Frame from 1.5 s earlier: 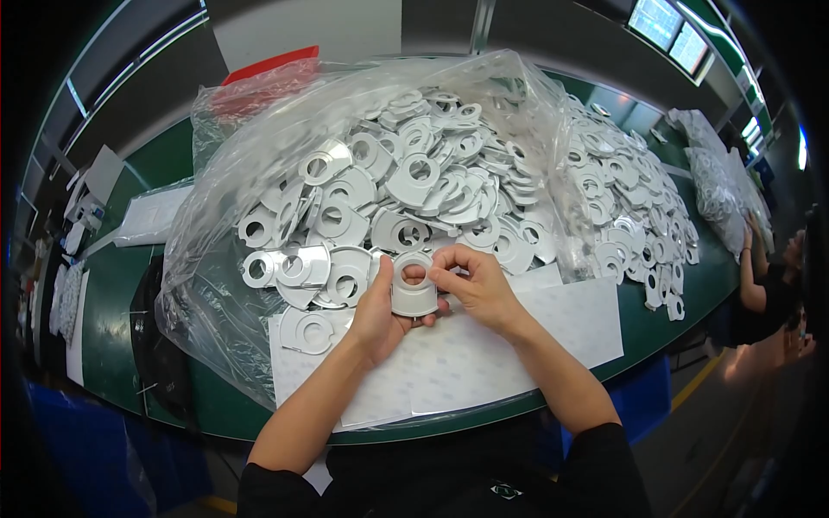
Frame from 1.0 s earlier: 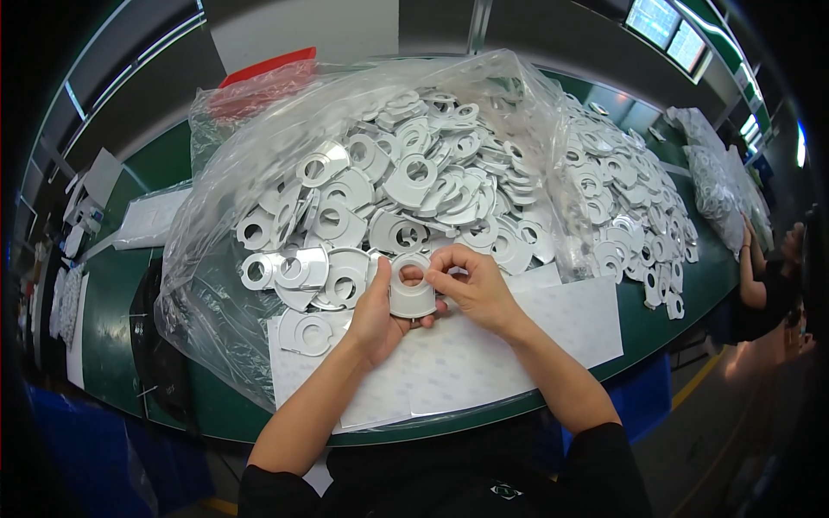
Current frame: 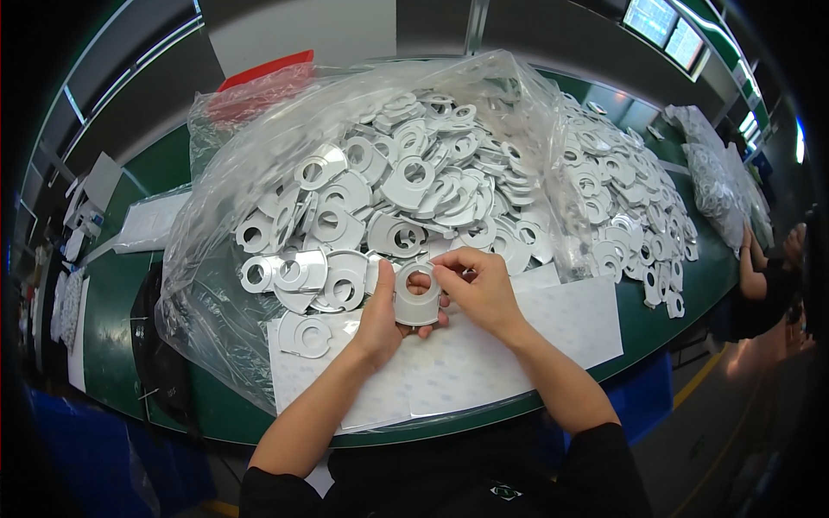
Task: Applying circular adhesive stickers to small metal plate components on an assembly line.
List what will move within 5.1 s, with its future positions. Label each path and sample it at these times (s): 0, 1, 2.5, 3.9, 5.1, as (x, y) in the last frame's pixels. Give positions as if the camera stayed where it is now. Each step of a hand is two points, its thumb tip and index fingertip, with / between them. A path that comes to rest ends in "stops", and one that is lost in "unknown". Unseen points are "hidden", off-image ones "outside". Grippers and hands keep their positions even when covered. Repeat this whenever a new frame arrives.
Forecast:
white sticker backing sheet: (473, 354) (473, 354) (473, 354) (402, 264) (160, 459)
left hand: (378, 258)/(433, 285) (373, 253)/(432, 298) (393, 260)/(422, 282) (283, 225)/(281, 221) (255, 513)/(253, 515)
right hand: (437, 272)/(432, 266) (433, 306)/(453, 286) (549, 187)/(544, 183) (511, 208)/(509, 201) (541, 228)/(531, 205)

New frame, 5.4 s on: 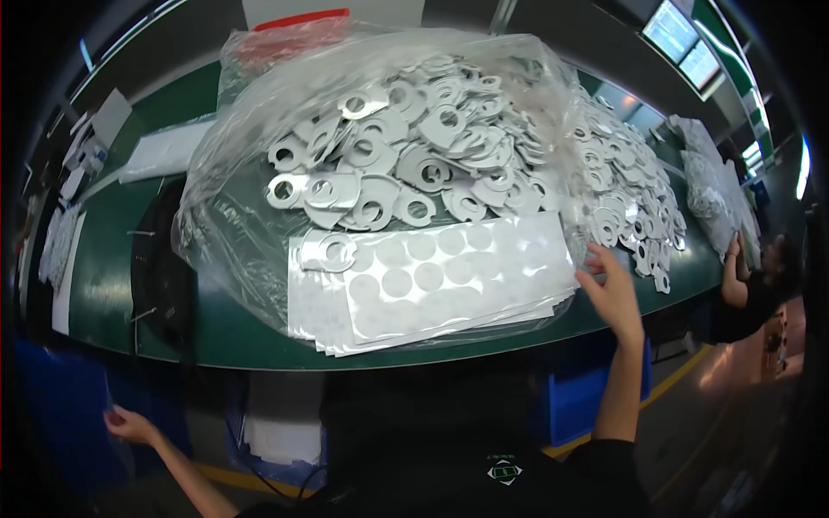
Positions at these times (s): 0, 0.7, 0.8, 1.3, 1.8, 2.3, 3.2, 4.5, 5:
stack of white circular sticker sheets: (440, 281) (422, 279) stops
metal plate with round hole: (329, 251) (329, 251) (329, 251) (293, 248) (442, 219) (470, 211) stops
left hand: (114, 404)/(106, 409) (325, 338)/(290, 267) (324, 334)/(291, 265) (292, 262)/(290, 216) (429, 173)/(425, 221) (439, 181)/(481, 201) (443, 181)/(490, 198) (441, 183)/(488, 205) (442, 183)/(488, 206)
right hand: (579, 277)/(591, 247) (530, 265)/(540, 238) (529, 255)/(535, 230) (509, 243)/(511, 231) (500, 250)/(501, 233) (504, 255)/(509, 235) (536, 214)/(543, 217) (491, 205)/(489, 207) (490, 206)/(490, 208)

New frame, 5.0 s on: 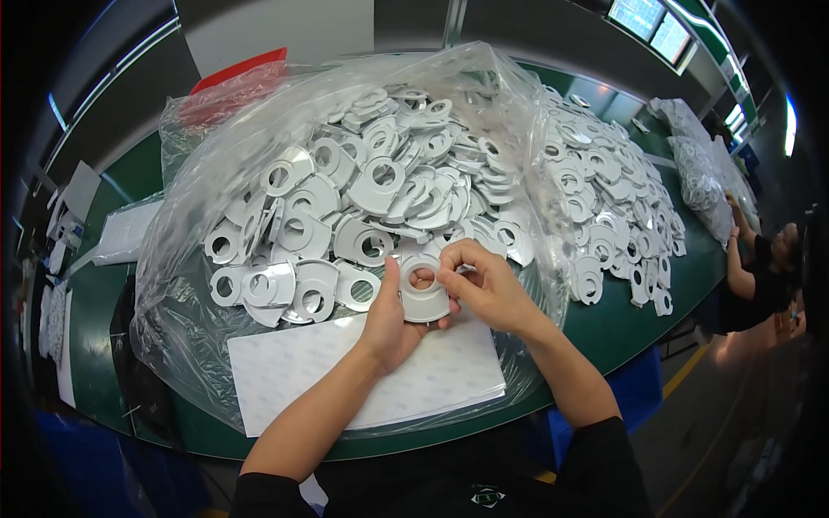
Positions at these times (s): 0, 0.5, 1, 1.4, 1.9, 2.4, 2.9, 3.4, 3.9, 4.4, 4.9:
metal plate with round hole: (424, 289) (423, 289) (422, 288) (430, 295) (437, 300) (436, 301) hidden hidden hidden hidden hidden
metal plate with round hole: (358, 287) (358, 287) (358, 287) (358, 287) (358, 287) (358, 287) (358, 287) (358, 287) (358, 287) (368, 263) (435, 286)
left hand: (385, 256)/(440, 274) (384, 256)/(437, 275) (383, 255)/(441, 272) (389, 258)/(456, 281) (388, 257)/(455, 290) (394, 251)/(456, 288) (373, 306)/(369, 292) (372, 310)/(360, 299) (337, 302)/(360, 271) (360, 288)/(356, 234) (402, 279)/(441, 266)
right hand: (441, 277)/(442, 277) (440, 279)/(444, 278) (447, 270)/(445, 258) (449, 271)/(450, 273) (434, 287)/(466, 275) (456, 273)/(467, 273) (551, 200)/(546, 187) (478, 341)/(473, 314) (476, 344)/(481, 323) (476, 343)/(483, 329) (480, 341)/(486, 328)

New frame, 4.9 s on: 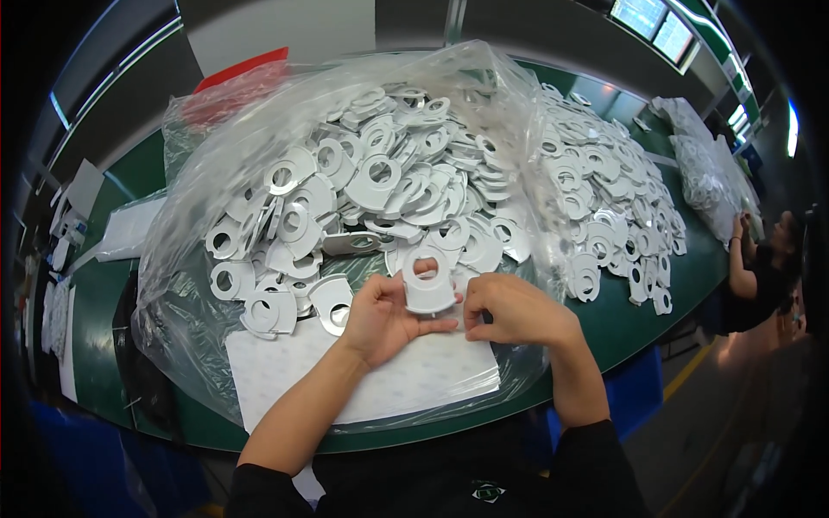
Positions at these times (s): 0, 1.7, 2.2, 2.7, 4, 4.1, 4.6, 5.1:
metal plate with round hole: (427, 281) (415, 291) (417, 291) (416, 291) (420, 297) (424, 297) (428, 309) (425, 311)
left hand: (396, 274)/(435, 262) (377, 257)/(432, 279) (376, 256)/(433, 279) (376, 256)/(433, 280) (427, 287)/(435, 292) (431, 289)/(439, 292) (378, 268)/(451, 300) (370, 255)/(436, 306)
right hand: (474, 337)/(479, 324) (433, 276)/(433, 278) (433, 277)/(432, 279) (432, 277)/(433, 279) (437, 278)/(435, 275) (442, 276)/(439, 274) (432, 287)/(459, 288) (448, 293)/(457, 286)

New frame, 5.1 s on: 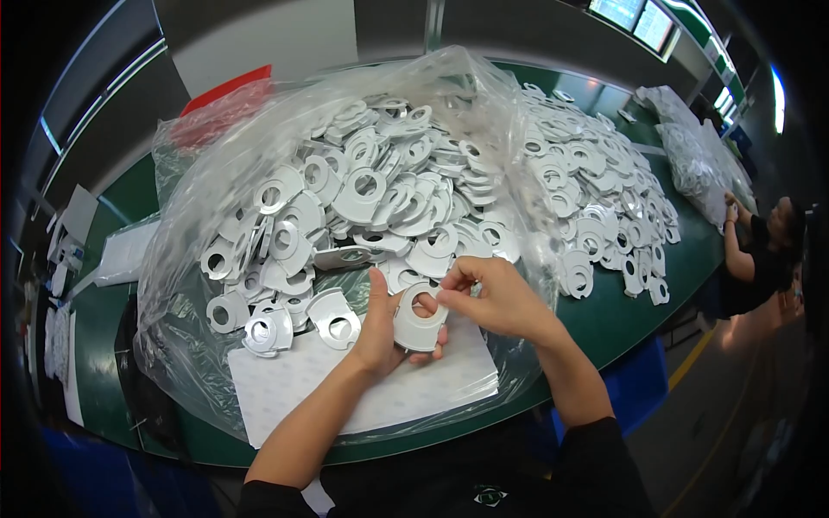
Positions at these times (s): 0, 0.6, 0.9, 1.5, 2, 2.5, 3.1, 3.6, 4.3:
metal plate with round hole: (334, 320) (334, 320) (343, 320) (415, 281) (413, 284) (415, 285) (416, 291) stops
left hand: (364, 266)/(432, 313) (368, 331)/(371, 284) (323, 332)/(348, 302) (396, 269)/(421, 253) (376, 262)/(428, 259) (376, 262)/(428, 257) (375, 267)/(429, 276) (378, 266)/(430, 279) (417, 286)/(428, 284)
right hand: (444, 300)/(453, 292) (588, 182)/(570, 178) (464, 318)/(462, 307) (464, 355)/(464, 343) (467, 359)/(471, 351) (528, 316)/(538, 294) (434, 278)/(443, 268) (435, 278)/(448, 269) (432, 285)/(443, 277)

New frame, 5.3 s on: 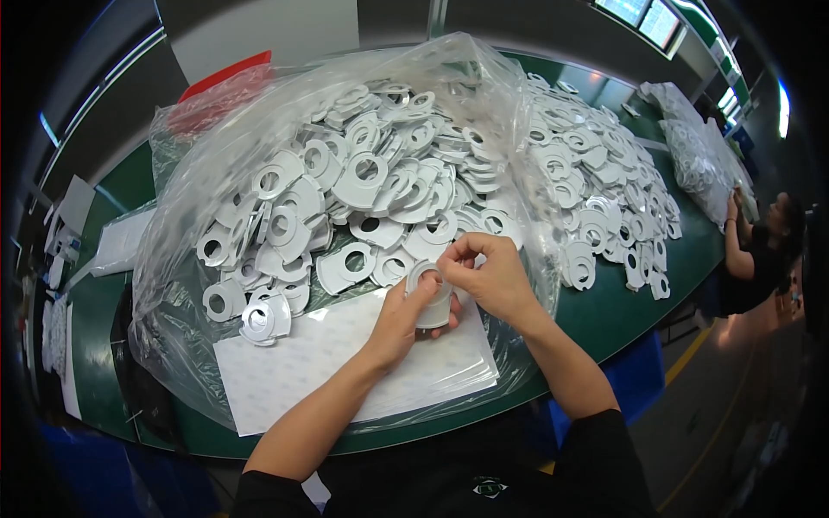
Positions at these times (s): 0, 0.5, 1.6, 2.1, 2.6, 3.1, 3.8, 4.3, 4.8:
metal plate with round hole: (346, 267) (346, 267) (344, 258) (350, 244) (395, 270) (401, 280) stops
left hand: (430, 276)/(453, 283) (379, 255)/(452, 293) (361, 280)/(348, 249) (372, 253)/(344, 216) (366, 247)/(411, 242) (366, 249)/(424, 265) (367, 249)/(426, 270) (367, 248)/(424, 272) (408, 267)/(418, 276)
right hand: (443, 266)/(446, 267) (432, 289)/(463, 270) (434, 293)/(431, 279) (428, 346)/(427, 324) (436, 347)/(430, 334) (429, 264)/(433, 243) (426, 266)/(436, 254) (425, 269)/(437, 259) (422, 274)/(431, 260)

